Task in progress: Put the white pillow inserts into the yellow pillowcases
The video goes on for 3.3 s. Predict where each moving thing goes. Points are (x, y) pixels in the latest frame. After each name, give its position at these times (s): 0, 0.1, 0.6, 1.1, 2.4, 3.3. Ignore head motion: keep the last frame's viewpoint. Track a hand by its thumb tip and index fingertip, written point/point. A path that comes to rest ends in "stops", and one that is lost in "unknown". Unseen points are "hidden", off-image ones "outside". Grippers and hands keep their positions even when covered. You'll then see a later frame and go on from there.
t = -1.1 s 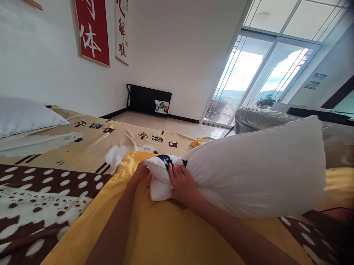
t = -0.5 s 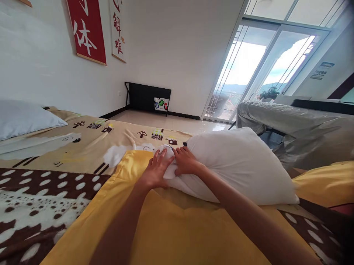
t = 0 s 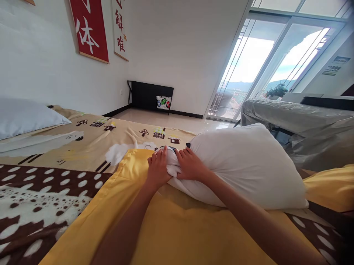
white pillow insert: (238, 166) (239, 166) (239, 167) (244, 174) (217, 172) (221, 170)
left hand: (170, 170)/(166, 147) (167, 170)/(166, 150) (164, 169)/(167, 170) (177, 172)/(182, 175) (164, 172)/(164, 172) (172, 181)/(171, 177)
right hand: (177, 173)/(175, 151) (177, 174)/(174, 152) (176, 182)/(173, 156) (185, 169)/(184, 163) (196, 186)/(185, 149) (188, 178)/(178, 161)

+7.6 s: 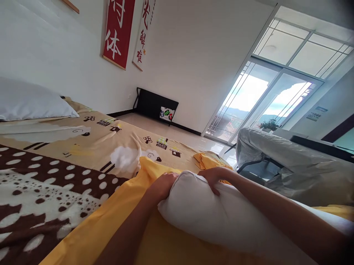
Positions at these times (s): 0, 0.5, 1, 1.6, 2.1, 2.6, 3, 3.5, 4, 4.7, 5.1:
white pillow insert: (238, 219) (292, 255) outside (298, 257) (308, 262) outside outside outside outside outside outside
yellow pillowcase: (144, 228) (166, 252) (159, 261) (162, 245) (182, 254) (185, 256) outside (177, 260) outside (188, 264) outside
left hand: (180, 182)/(181, 186) (184, 191)/(181, 192) (163, 216)/(168, 210) (167, 249)/(175, 244) (187, 234)/(186, 237) (192, 227)/(189, 229) (207, 208)/(198, 217) (190, 204)/(182, 211) (204, 207)/(195, 212) (207, 199)/(195, 205) (253, 246)/(225, 241)

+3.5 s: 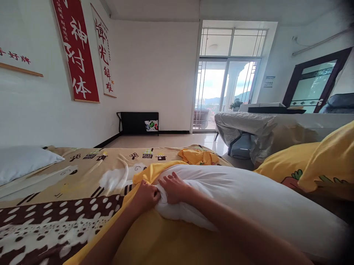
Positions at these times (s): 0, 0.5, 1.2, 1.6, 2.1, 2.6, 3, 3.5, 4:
white pillow insert: (243, 200) (245, 199) (249, 202) (242, 177) (252, 197) (254, 201) (244, 204) (252, 191) (250, 207)
yellow pillowcase: (158, 236) (160, 233) (159, 231) (173, 222) (168, 220) (169, 221) (165, 235) (182, 227) (171, 210)
left hand: (159, 192)/(155, 199) (164, 188)/(160, 195) (165, 182)/(159, 189) (186, 196)/(172, 201) (188, 184)/(175, 192) (192, 183)/(180, 196) (191, 216)/(180, 221) (196, 185)/(188, 197) (213, 177)/(202, 192)
right hand: (170, 201)/(160, 183) (175, 196)/(164, 197) (204, 208)/(187, 195) (194, 173)/(178, 171) (194, 211)/(189, 210) (184, 201)/(176, 193) (219, 208)/(200, 199) (202, 199)/(196, 196) (200, 197)/(196, 196)

